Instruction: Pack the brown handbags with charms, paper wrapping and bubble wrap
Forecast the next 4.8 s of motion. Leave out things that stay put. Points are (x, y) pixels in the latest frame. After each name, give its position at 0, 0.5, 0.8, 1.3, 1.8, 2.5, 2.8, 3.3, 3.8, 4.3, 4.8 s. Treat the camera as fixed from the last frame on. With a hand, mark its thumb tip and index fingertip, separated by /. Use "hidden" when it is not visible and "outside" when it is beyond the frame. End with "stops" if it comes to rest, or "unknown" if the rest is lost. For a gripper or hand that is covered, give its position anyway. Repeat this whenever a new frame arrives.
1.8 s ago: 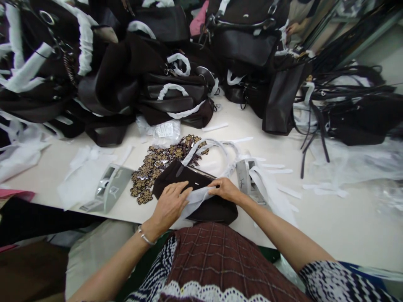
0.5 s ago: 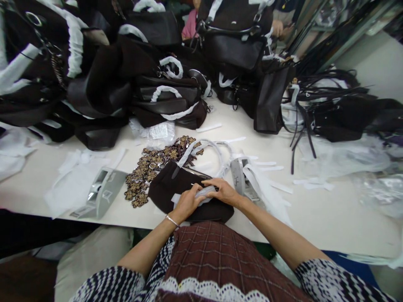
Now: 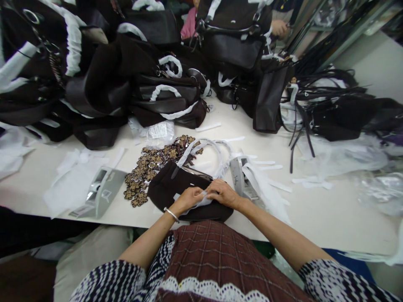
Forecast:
bunch of white paper strips: (266, 191) (266, 191) (266, 191) (279, 217) (277, 203) (301, 181) stops
right hand: (206, 197)/(207, 196) (207, 192)/(208, 192) (207, 195)/(207, 187) (267, 190)/(266, 188) (300, 172)/(294, 172) (275, 193)/(272, 196) (255, 193)/(253, 193) (262, 205)/(261, 206) (242, 212)/(240, 213) (210, 193)/(217, 191) (210, 191)/(219, 189)

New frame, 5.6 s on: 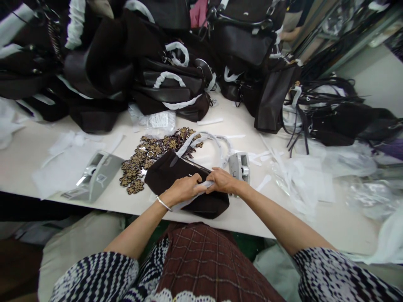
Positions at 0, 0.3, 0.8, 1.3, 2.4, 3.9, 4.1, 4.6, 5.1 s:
white charm wrapping paper: (196, 192) (186, 198) (182, 196) (181, 194) (181, 196) (193, 195) (192, 195) (191, 197) (188, 198)
left hand: (204, 189)/(200, 185) (185, 192)/(183, 195) (182, 196)/(184, 192) (184, 204)/(181, 192) (178, 199)/(175, 197) (187, 201)/(183, 201) (187, 200)/(183, 202) (189, 202)/(187, 202) (189, 202)/(188, 202)
right hand: (207, 193)/(209, 189) (202, 192)/(195, 177) (190, 193)/(188, 187) (187, 194)/(187, 190) (187, 195)/(185, 194) (249, 183)/(248, 185) (261, 194)/(258, 196) (246, 208)/(247, 213) (194, 195)/(202, 193)

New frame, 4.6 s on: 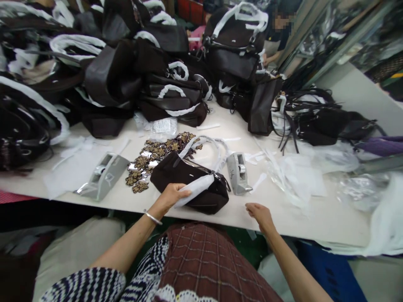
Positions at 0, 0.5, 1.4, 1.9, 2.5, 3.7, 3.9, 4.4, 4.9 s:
dark brown handbag with wrapped handles: (189, 182) (187, 180) (186, 179) (188, 178) (188, 179) (199, 165) (199, 165) (206, 164) (203, 166)
white charm wrapping paper: (195, 188) (193, 189) (193, 190) (189, 194) (193, 189) (206, 184) (209, 182) stops
left hand: (193, 191)/(191, 193) (193, 192)/(193, 194) (192, 189)/(193, 192) (195, 189)/(195, 192) (187, 199)/(187, 190) unknown
right hand: (245, 198)/(247, 203) (198, 185)/(205, 184) (201, 195)/(210, 198) (199, 186)/(191, 179) (218, 193)/(213, 179) (237, 167)/(239, 164) (237, 170)/(239, 168) (234, 171)/(236, 157) (233, 168)/(231, 156)

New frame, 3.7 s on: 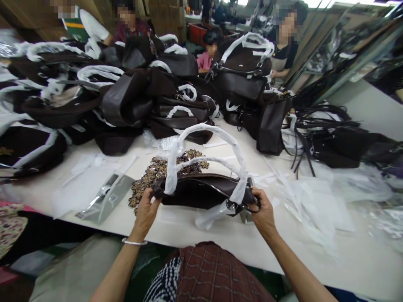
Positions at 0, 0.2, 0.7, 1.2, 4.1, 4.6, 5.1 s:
right hand: (247, 199)/(249, 196) (246, 202)/(248, 199) (243, 201)/(245, 185) (241, 197)/(239, 182) unknown

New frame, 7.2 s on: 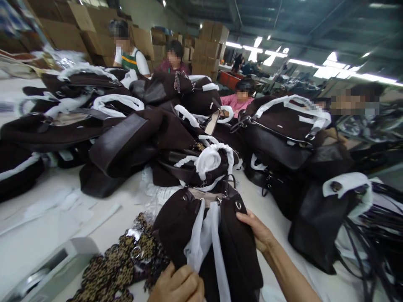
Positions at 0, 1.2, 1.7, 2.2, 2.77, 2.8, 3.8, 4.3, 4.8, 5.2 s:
dark brown handbag with beige lining: (211, 243) (232, 287) (235, 301) (233, 289) (230, 294) (230, 295) (232, 297) outside outside outside
coiled strap wrapped in white paper: hidden (184, 279) (168, 300) (169, 284) (169, 266) (169, 266) (177, 258) (167, 270) outside outside
right hand: (236, 213)/(227, 210) outside outside (220, 300)/(217, 288) outside outside (264, 275)/(265, 264) (252, 284)/(248, 268) (237, 297)/(236, 285) outside

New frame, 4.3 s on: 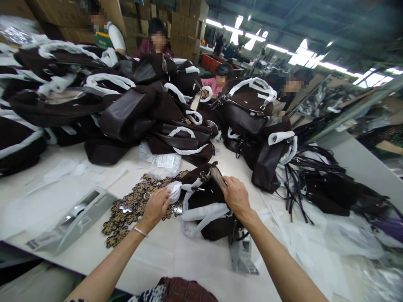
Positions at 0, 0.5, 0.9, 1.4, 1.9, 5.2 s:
dark brown handbag with beige lining: (209, 204) (212, 207) (213, 217) (212, 223) (205, 221) hidden
coiled strap wrapped in white paper: (173, 192) (172, 205) (215, 201) (224, 192) (221, 196) hidden
left hand: (170, 198)/(172, 196) (162, 192)/(164, 193) (206, 191)/(207, 194) (204, 212)/(196, 209) (191, 213)/(187, 214) outside
right hand: (223, 186)/(222, 182) (216, 196)/(215, 194) (205, 240)/(198, 218) (220, 217)/(217, 208) (223, 197)/(225, 192) unknown

